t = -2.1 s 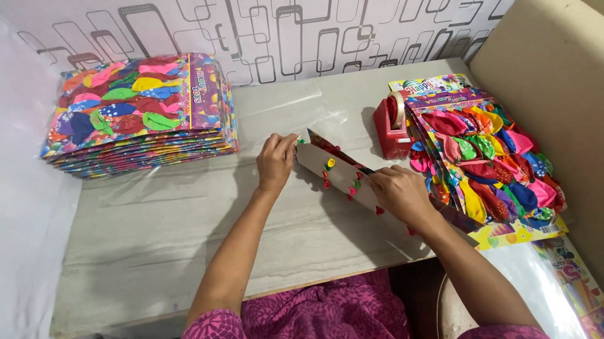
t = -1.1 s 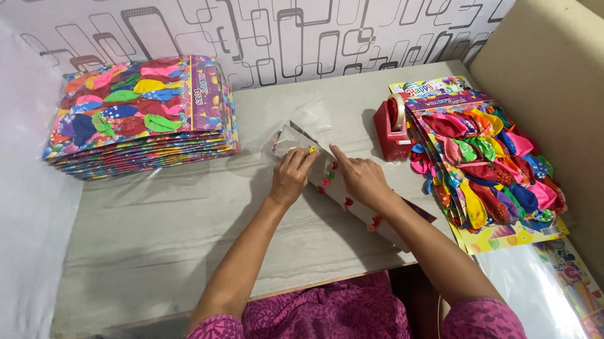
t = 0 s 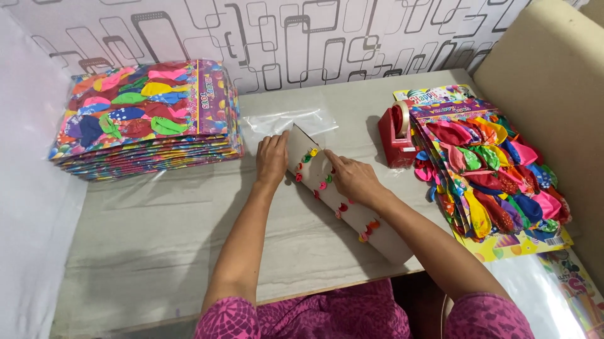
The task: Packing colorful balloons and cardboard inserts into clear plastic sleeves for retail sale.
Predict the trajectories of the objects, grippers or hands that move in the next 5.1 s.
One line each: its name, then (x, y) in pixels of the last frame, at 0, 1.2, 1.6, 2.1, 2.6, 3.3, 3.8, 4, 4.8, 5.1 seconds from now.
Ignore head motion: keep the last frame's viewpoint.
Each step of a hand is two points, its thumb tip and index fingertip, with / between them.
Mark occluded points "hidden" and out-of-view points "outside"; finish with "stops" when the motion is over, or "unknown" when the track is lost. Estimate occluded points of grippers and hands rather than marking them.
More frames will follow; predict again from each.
cardboard card of colorful balloons: (347, 196) (368, 190) (384, 193) (370, 192) (357, 197) (350, 192) (339, 182) (336, 182) (341, 184) (341, 179)
clear plastic sleeve: (288, 121) (286, 124) (287, 136) (285, 139) (291, 129) (298, 128) (295, 119) (293, 118) (295, 114) (297, 109)
left hand: (283, 148)/(287, 132) (280, 148)/(282, 140) (281, 162)/(284, 160) (281, 160)/(282, 157) (285, 138)/(287, 135) (299, 148)/(301, 148) (307, 154)/(310, 152) (301, 153)/(303, 152) (276, 142)/(265, 120) (274, 123)/(269, 114)
right hand: (341, 175)/(328, 152) (371, 173)/(359, 149) (391, 175)/(378, 153) (380, 177)/(367, 153) (360, 184)/(343, 165) (353, 177)/(341, 152) (336, 165)/(324, 141) (336, 167)/(323, 145) (350, 166)/(335, 141) (354, 164)/(339, 141)

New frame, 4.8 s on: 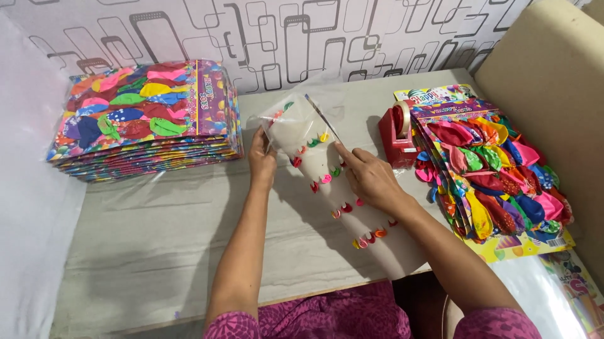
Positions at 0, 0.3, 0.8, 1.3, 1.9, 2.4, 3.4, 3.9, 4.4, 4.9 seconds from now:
cardboard card of colorful balloons: (344, 186) (344, 181) (353, 173) (353, 183) (330, 179) (325, 175) (317, 169) (321, 176) stops
clear plastic sleeve: (297, 115) (300, 111) (306, 104) (308, 122) (299, 118) (293, 120) (292, 115) (293, 113) (291, 114) (285, 118)
left hand: (278, 143)/(267, 121) (277, 124)/(271, 115) (295, 150)/(300, 150) (305, 172)/(294, 165) (296, 158)/(305, 137) (291, 155)/(290, 136) (277, 166)/(285, 147) (267, 165)/(270, 157) (269, 160)/(272, 153) (272, 165)/(278, 156)
right hand: (353, 169)/(338, 143) (358, 166)/(342, 143) (366, 158)/(356, 131) (349, 167)/(340, 145) (326, 154)/(322, 141) (329, 157)/(324, 142) (309, 147)/(308, 134) (345, 154)/(342, 142) (324, 161)/(319, 152) (273, 124)/(275, 107)

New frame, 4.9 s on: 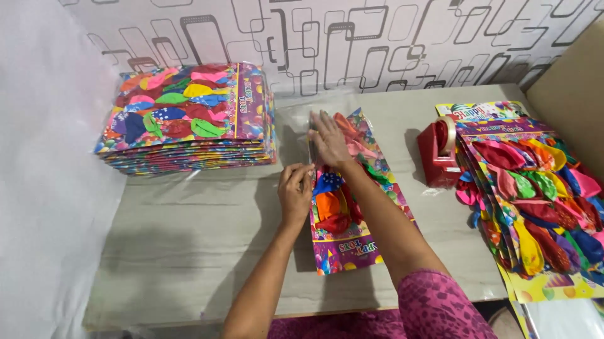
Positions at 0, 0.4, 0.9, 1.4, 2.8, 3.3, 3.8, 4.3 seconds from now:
cardboard card of colorful balloons: (354, 190) (353, 187) (344, 188) (346, 186) (340, 178) (342, 191) stops
clear plastic sleeve: (323, 127) (317, 128) (325, 130) (328, 128) (328, 131) (333, 141) (336, 145) (331, 143)
left hand: (306, 174)/(313, 166) (300, 178)/(307, 175) (295, 176)/(298, 172) (302, 175)/(304, 170) (292, 191)/(287, 174) (294, 203)/(286, 188) (295, 204)/(287, 194) (294, 203)/(287, 195)
right hand: (309, 132)/(311, 114) (302, 156)/(299, 150) (317, 205)/(313, 185) (336, 272)/(323, 223) (378, 165)/(378, 162) (386, 185)/(390, 184) (388, 202)/(396, 181) (384, 190)/(385, 187)

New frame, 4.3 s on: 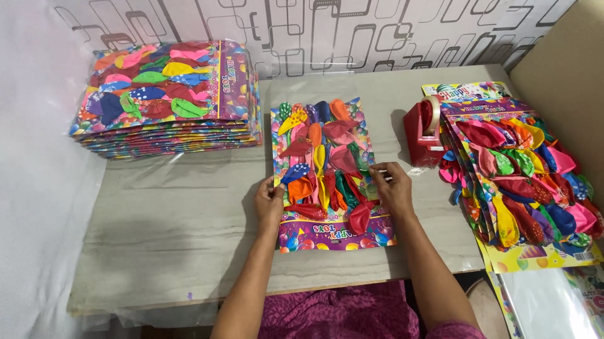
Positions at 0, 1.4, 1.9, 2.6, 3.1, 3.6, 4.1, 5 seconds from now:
cardboard card of colorful balloons: (327, 173) (326, 158) (324, 165) (327, 158) (325, 156) (328, 155) (326, 148) (320, 150)
clear plastic sleeve: (317, 124) (315, 120) (315, 124) (319, 115) (316, 112) (313, 108) (314, 106) (304, 105)
left hand: (281, 185)/(274, 178) (283, 173)/(286, 165) (287, 189)/(281, 183) (311, 179)/(315, 173) (307, 166)/(308, 161) (312, 155)/(312, 150) (310, 151)/(312, 149) (295, 165)/(287, 151)
right hand: (369, 171)/(371, 168) (330, 228)/(321, 208) (381, 193)/(375, 179) (315, 177)/(334, 179) (327, 168)/(329, 173) (328, 168)/(335, 170) (334, 160)/(337, 162) (324, 156)/(327, 157)

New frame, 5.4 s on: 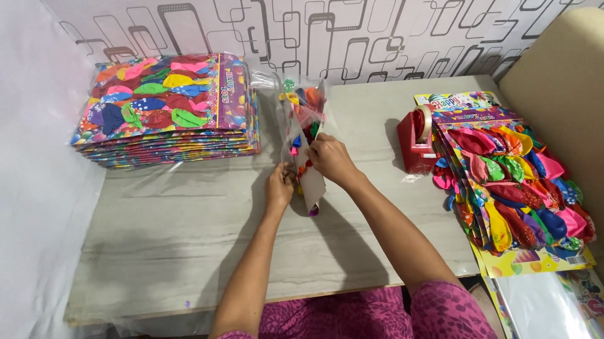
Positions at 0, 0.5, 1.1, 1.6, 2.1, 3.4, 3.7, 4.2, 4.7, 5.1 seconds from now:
clear plastic sleeve: (300, 118) (294, 115) (300, 117) (300, 132) (307, 139) (310, 149) (309, 152) (303, 151) stops
left hand: (291, 176)/(289, 163) (292, 144)/(297, 135) (282, 179)/(278, 163) (289, 199)/(279, 180) (273, 214)/(280, 198) (283, 213)/(287, 208) (268, 215)/(271, 211) (307, 235)/(304, 231) (299, 175)/(297, 158) (302, 180)/(293, 163)
right hand: (311, 152)/(314, 156) (308, 159)/(311, 163) (310, 150)/(316, 151) (302, 148)/(311, 148) (329, 196)/(328, 179) (314, 210)/(321, 186) (307, 222)/(309, 195) (322, 199)/(313, 180) (318, 196)/(316, 176) (316, 179)/(326, 162)

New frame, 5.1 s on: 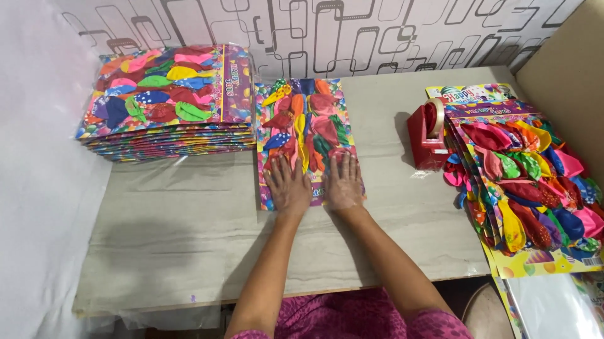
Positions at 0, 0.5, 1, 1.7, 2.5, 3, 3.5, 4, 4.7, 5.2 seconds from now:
cardboard card of colorful balloons: (308, 143) (310, 156) (322, 166) (324, 145) (321, 135) (319, 141) (320, 141) (317, 140) (318, 134) (317, 133)
clear plastic sleeve: (308, 147) (310, 160) (322, 169) (324, 150) (321, 140) (319, 146) (320, 146) (317, 146) (318, 139) (317, 137)
left hand: (308, 176)/(299, 159) (310, 197)/(304, 177) (329, 240)/(324, 218) (323, 224)/(315, 221) (318, 208)/(320, 209) (314, 218)/(316, 218) (321, 225)/(322, 216) (322, 225)/(323, 214) (316, 165)/(310, 149) (310, 156)/(297, 142)
right hand: (322, 175)/(333, 158) (316, 208)/(316, 166) (330, 206)/(323, 187) (321, 220)/(318, 196) (324, 195)/(320, 183) (321, 197)/(319, 181) (319, 204)/(315, 184) (319, 195)/(315, 176) (331, 191)/(330, 152) (319, 154)/(324, 136)

